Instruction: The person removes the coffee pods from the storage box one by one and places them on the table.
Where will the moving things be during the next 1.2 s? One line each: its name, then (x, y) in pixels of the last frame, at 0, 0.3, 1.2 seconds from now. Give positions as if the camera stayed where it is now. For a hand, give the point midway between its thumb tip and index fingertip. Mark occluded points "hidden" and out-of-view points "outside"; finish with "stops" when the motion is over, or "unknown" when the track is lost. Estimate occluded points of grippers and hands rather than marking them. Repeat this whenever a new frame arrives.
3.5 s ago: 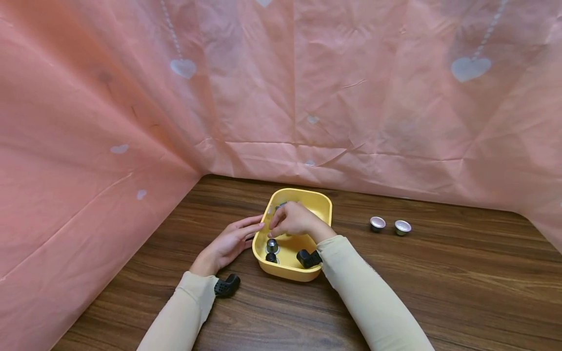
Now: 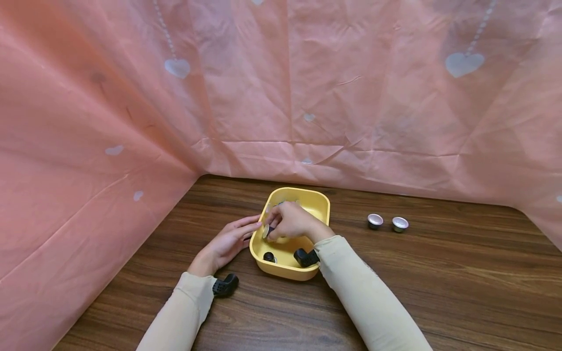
dark metallic coffee pod: (268, 231) (268, 221) (289, 198)
right hand: (272, 234) (273, 225) (293, 200)

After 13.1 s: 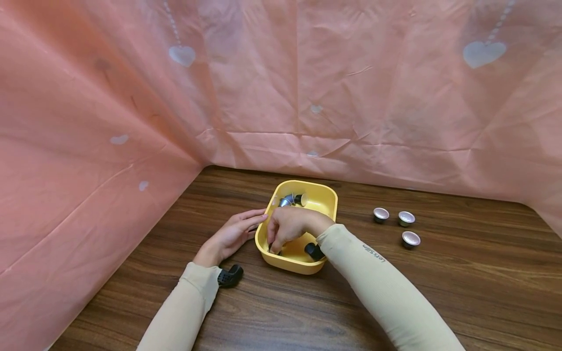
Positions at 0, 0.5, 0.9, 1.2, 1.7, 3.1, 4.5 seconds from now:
black coffee pod: (274, 250) (276, 249) (277, 238) (275, 237) (274, 240) (280, 220) (303, 199)
right hand: (277, 250) (277, 243) (281, 231) (285, 238) (282, 241) (287, 225) (308, 203)

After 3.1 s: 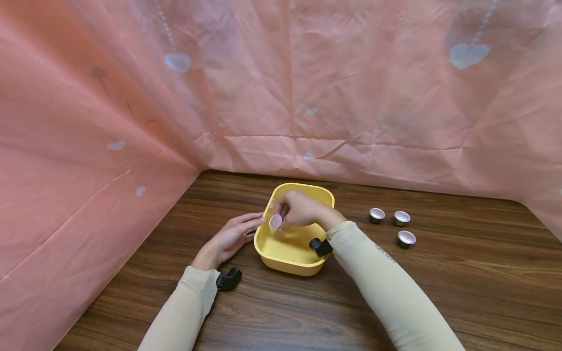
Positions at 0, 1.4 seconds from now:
black coffee pod: (277, 221) (299, 200)
right hand: (284, 226) (304, 204)

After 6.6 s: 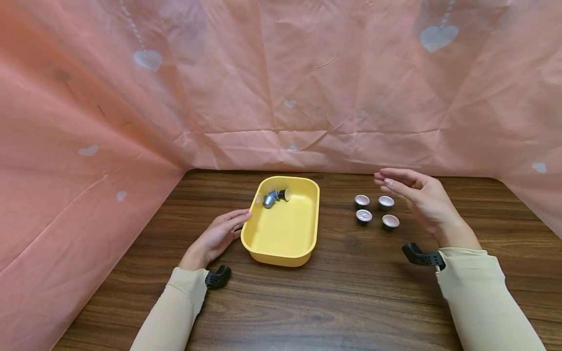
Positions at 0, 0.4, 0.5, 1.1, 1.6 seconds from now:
right hand: (386, 178) (387, 179) (386, 179) (362, 171) (321, 166)

